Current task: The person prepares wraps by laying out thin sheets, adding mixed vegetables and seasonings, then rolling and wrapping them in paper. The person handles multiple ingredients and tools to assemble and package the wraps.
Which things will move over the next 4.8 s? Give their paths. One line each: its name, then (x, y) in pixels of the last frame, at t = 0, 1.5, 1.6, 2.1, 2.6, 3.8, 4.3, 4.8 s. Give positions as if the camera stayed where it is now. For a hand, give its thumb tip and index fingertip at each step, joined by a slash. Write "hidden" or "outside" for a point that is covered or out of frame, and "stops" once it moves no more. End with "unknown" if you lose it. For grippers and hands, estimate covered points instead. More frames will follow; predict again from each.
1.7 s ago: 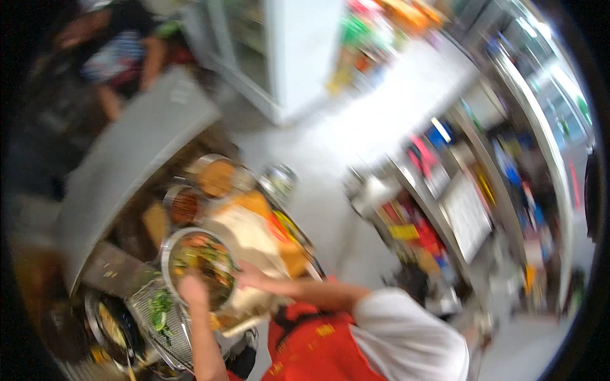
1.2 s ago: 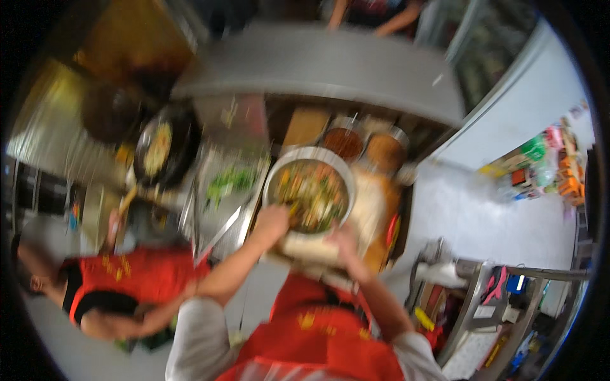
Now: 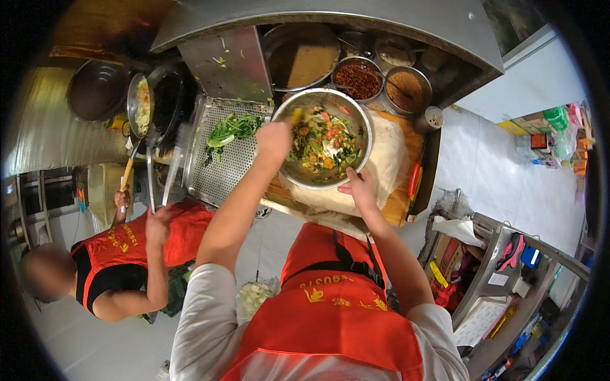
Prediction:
steel mixing bowl: (322, 139) (318, 138) (320, 138) (322, 138) (321, 136) (339, 126) (344, 116) (347, 117)
yellow-handled brush: (296, 117) (311, 153) (311, 156) (306, 137) (289, 128) (326, 123) (348, 132) (340, 135)
left hand: (286, 128)/(287, 123) (298, 162)/(296, 155) (297, 166)/(294, 159) (299, 153)/(295, 143) (284, 147)/(286, 142) (316, 144)/(318, 134) (330, 146)/(336, 138) (321, 153)/(330, 144)
right hand: (348, 168)/(347, 165) (385, 132)/(370, 131) (377, 119)/(367, 113) (356, 136)/(355, 117) (356, 167)/(356, 165) (367, 168)/(366, 164) (368, 157)/(367, 155) (374, 156)/(374, 152)

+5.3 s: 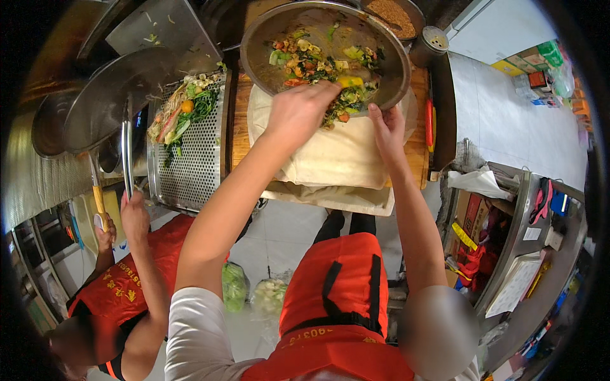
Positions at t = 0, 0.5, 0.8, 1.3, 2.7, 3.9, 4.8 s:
steel mixing bowl: (325, 59) (325, 61) (326, 60) (324, 60) (328, 59) (350, 34) outside
yellow-handled brush: (350, 83) (315, 113) (327, 99) (329, 111) (332, 122) (266, 101) (280, 123)
left hand: (319, 104)/(332, 90) (292, 134)/(299, 120) (306, 119)/(312, 106) (305, 129)/(315, 116) (307, 143)/(320, 131) (259, 127)/(254, 116) (272, 148)/(271, 134)
right hand: (372, 104)/(372, 100) (372, 105)/(371, 99) (372, 105)/(372, 98) (371, 104)/(370, 97) (371, 98)/(370, 95) (401, 74)/(396, 67) (403, 13)/(401, 17)

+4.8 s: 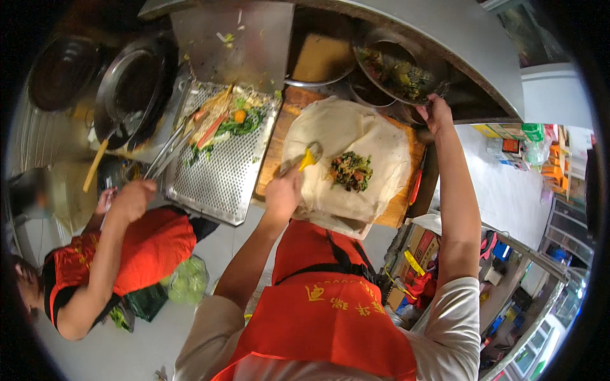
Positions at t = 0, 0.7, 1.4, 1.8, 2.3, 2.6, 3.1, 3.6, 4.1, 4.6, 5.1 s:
yellow-handled brush: (309, 157) (318, 158) (314, 155) (296, 165) (302, 155) (323, 57) (365, 120) (376, 138) (311, 167) (379, 182) (388, 122)
left hand: (298, 177)/(298, 164) (299, 173)/(302, 160) (298, 168)/(299, 157) (283, 186)/(283, 176) (286, 173)/(287, 161) (309, 71)/(307, 67) (347, 118)/(348, 112) (363, 136)/(364, 130) (295, 175)/(293, 165) (356, 197)/(364, 186) (366, 135)/(359, 123)
right hand: (427, 93)/(424, 94) (415, 160)/(412, 153) (355, 170)/(356, 160) (314, 123)/(307, 116) (336, 123)/(330, 107) (389, 199)/(392, 190) (371, 235)/(374, 227) (365, 235)/(368, 226) (363, 235)/(365, 226) (358, 231)/(360, 223) (362, 211)/(373, 203)

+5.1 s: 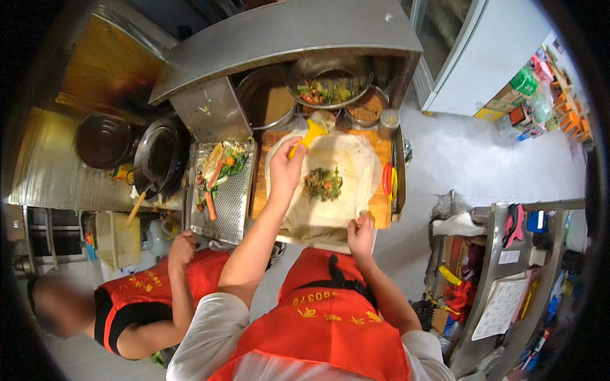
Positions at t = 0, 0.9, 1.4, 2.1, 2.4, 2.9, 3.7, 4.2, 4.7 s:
yellow-handled brush: (315, 130) (308, 70) stops
thin flatbread wrap: (324, 181) (324, 181) (320, 182) (318, 161) (317, 178) (317, 190) (320, 185) (318, 172) (320, 185)
left hand: (302, 147)/(300, 140) (306, 216)/(296, 216) (287, 213)/(290, 217) (323, 169)/(320, 158) (319, 202)/(321, 188) (318, 210)/(317, 199) (278, 185)/(280, 192) (318, 204)/(316, 195) (314, 205)/(315, 194)
right hand: (352, 224)/(362, 213) (360, 216)/(362, 214) (361, 216)/(361, 213) (329, 162)/(334, 149) (326, 202)/(323, 185) (326, 213)/(328, 201) (367, 191)/(365, 198) (323, 204)/(323, 193) (326, 203)/(327, 196)

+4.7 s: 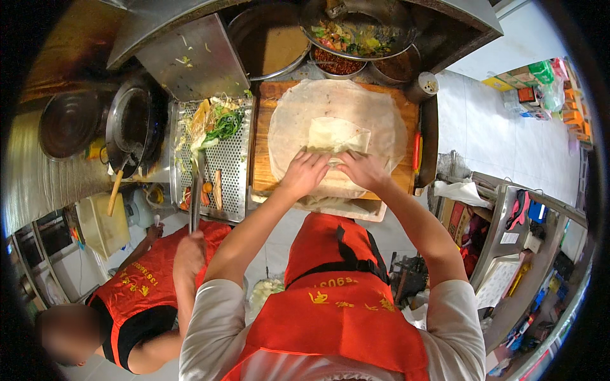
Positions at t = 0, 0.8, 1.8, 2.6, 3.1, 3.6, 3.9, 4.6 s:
thin flatbread wrap: (336, 148) (342, 124) (467, 285) (478, 291) (481, 289) (480, 291) hidden hidden
left hand: (326, 169)/(328, 156) (341, 125)/(339, 107) (468, 278)/(474, 284) (477, 286)/(485, 291) (478, 289)/(481, 287) (480, 287)/(481, 287) (488, 283)/(491, 282) (505, 241)/(504, 238)
right hand: (340, 167)/(340, 159) (343, 141)/(350, 108) (462, 290)/(468, 289) (467, 297)/(479, 292) (471, 296)/(479, 290) (474, 298)/(481, 292) (479, 290)/(478, 290) (479, 284)/(486, 284)

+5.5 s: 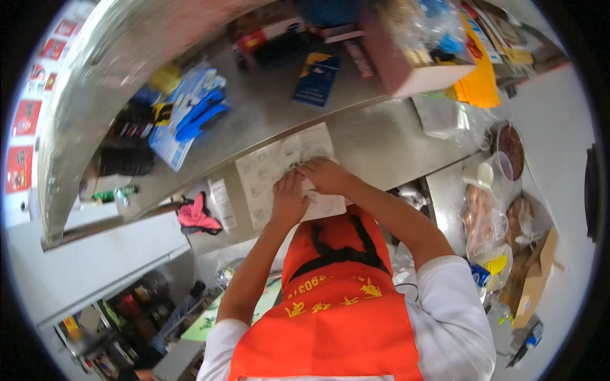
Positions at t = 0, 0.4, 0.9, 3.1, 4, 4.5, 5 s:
steel mixing bowl: hidden hidden hidden (209, 371) (206, 355) (208, 353) (221, 364)
printed wrapping paper sheet: (303, 164) (301, 158) (297, 153) hidden hidden hidden hidden
left hand: (306, 195)/(299, 171) (299, 174)/(297, 160) (298, 168)/(292, 152) (322, 326)/(318, 324) (351, 320)/(350, 319) (255, 326)/(250, 329) (271, 331)/(269, 329)
right hand: (314, 189)/(303, 167) (306, 176)/(301, 158) (305, 167)/(297, 147) (241, 233)/(235, 227) (209, 348)/(210, 342) (213, 339)/(212, 334) (224, 348)/(220, 343)

